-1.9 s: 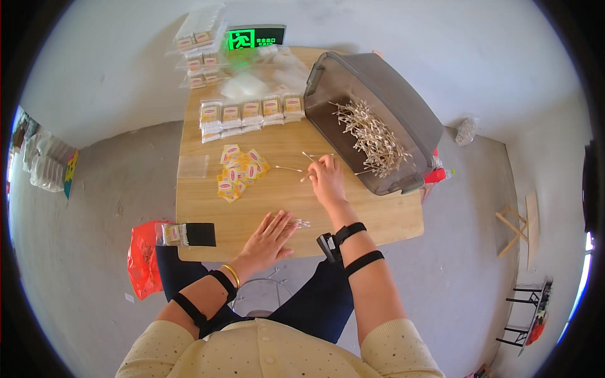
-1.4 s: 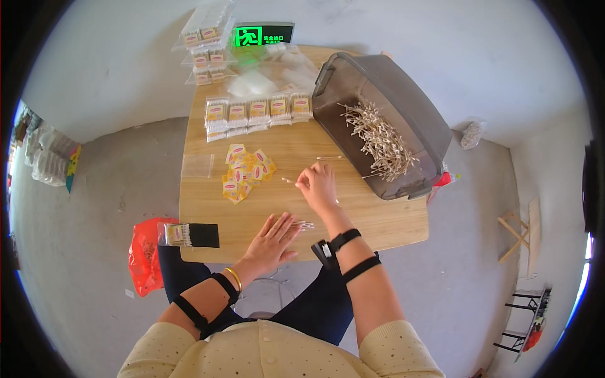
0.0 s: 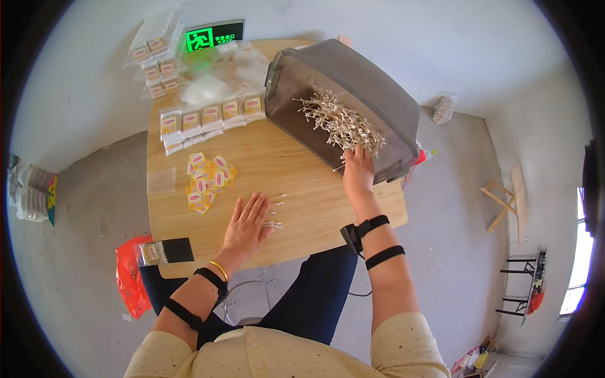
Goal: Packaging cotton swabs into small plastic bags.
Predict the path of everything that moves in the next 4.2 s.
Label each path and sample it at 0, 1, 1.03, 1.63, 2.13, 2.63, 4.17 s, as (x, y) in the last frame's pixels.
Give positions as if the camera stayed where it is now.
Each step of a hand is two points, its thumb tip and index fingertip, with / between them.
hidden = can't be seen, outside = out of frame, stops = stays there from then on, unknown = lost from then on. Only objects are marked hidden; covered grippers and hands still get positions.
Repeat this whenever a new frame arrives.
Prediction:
bunch of cotton swabs: (271, 223) (271, 223) (271, 223) (271, 223) (274, 213) (258, 216) (265, 219)
left hand: (271, 228)/(267, 200) (270, 228)/(263, 199) (269, 228)/(262, 199) (269, 228)/(258, 198) (276, 227)/(268, 197) (260, 235)/(241, 203) (263, 239)/(242, 205)
right hand: (345, 161)/(346, 157) (277, 188)/(274, 182) (287, 188)/(285, 182) (270, 188)/(272, 186) (300, 204)/(296, 193) (264, 222)/(273, 194) (269, 233)/(285, 201)

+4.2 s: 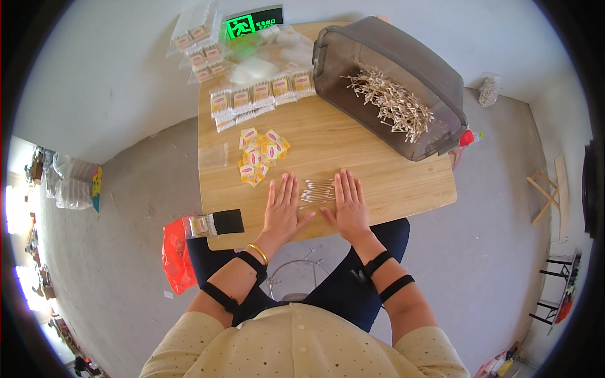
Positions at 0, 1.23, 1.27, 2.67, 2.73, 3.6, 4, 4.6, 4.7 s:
left hand: (315, 213)/(295, 179) (318, 225)/(308, 190) (316, 224)/(306, 189) (314, 210)/(298, 178) (314, 210)/(297, 178) (300, 223)/(296, 199) (301, 221)/(297, 197) stops
right hand: (321, 207)/(338, 174) (327, 219)/(344, 187) (327, 220)/(344, 187) (307, 210)/(321, 179) (305, 209)/(320, 179) (301, 208)/(320, 177) unknown

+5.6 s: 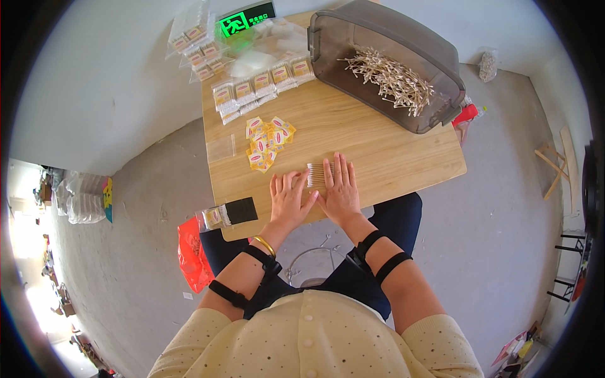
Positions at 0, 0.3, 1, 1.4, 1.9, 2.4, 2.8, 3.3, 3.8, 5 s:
bunch of cotton swabs: (317, 175) (317, 174) (264, 201) (238, 211) (229, 213) (228, 214) (220, 217) stops
bunch of cotton swabs: hidden hidden hidden hidden hidden hidden hidden hidden (393, 85) (321, 165)
left hand: (316, 193)/(307, 170) (317, 188)/(307, 165) (201, 211)/(193, 208) (213, 199)/(216, 215) (213, 200)/(224, 205) (207, 202)/(212, 215) (212, 202)/(214, 213) (188, 212)/(190, 211) (307, 211)/(307, 188) (307, 209)/(303, 185)

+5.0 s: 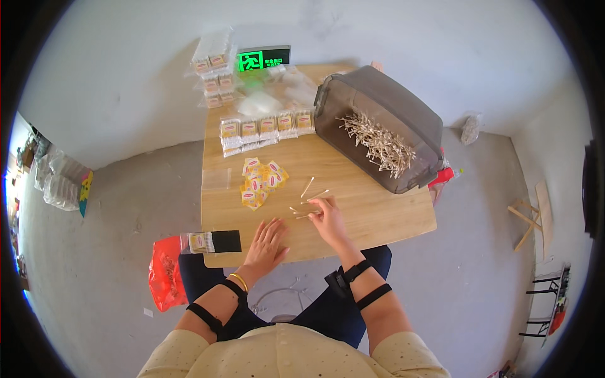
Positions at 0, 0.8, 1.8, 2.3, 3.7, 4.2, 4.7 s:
wooden cotton swab: (307, 187) (307, 187) (307, 187) (307, 187) (305, 187) (309, 212) hidden
left hand: (288, 249)/(288, 227) (297, 222)/(295, 218) (291, 220)/(293, 217) (302, 236)/(303, 219) unknown
right hand: (312, 213)/(313, 204) (320, 225)/(321, 219) (311, 227)/(312, 222) (311, 220)/(312, 214) (314, 178)/(315, 175) (313, 214)/(313, 212) (325, 212)/(325, 206)

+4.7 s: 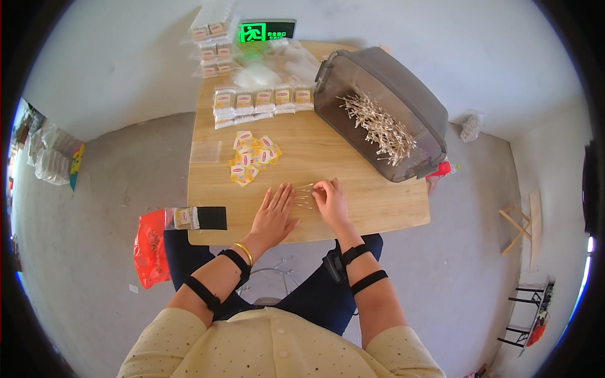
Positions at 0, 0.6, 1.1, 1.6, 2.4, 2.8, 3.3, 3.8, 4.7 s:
bunch of cotton swabs: (303, 197) (300, 199) (297, 199) (297, 199) (295, 199) (293, 200) (290, 200) (299, 203) (299, 203)
left hand: (298, 220)/(292, 191) (294, 222)/(292, 191) (289, 221)/(280, 190) (291, 225)/(276, 195) (285, 226)/(277, 198) (284, 226)/(278, 199) unknown
right hand: (316, 194)/(316, 187) (310, 198)/(303, 187) (321, 210)/(316, 198) (296, 228)/(313, 206) (298, 214)/(293, 206) unknown

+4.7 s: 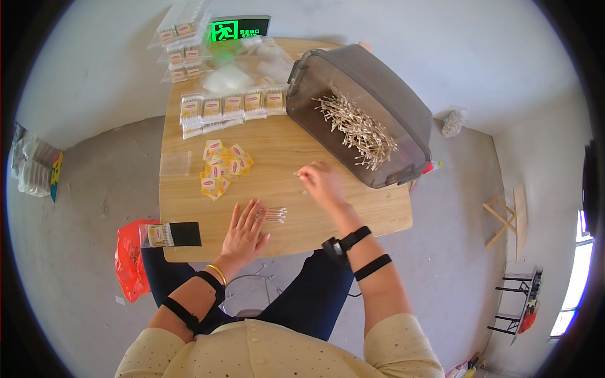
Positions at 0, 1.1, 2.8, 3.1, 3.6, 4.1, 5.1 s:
bunch of cotton swabs: (275, 215) (278, 214) (283, 205) (270, 209) (272, 210) (260, 206) (263, 208)
left hand: (267, 235)/(265, 209) (278, 224)/(276, 194) (284, 217)/(279, 187) (265, 228)/(249, 194) (268, 227)/(251, 190) (264, 223)/(250, 189) (265, 228)/(247, 193)
right hand: (302, 177)/(301, 173) (337, 191)/(340, 184) (299, 174)/(301, 174) (286, 195)/(286, 185) (284, 213)/(296, 191) (258, 217)/(272, 190) (262, 226)/(280, 196)

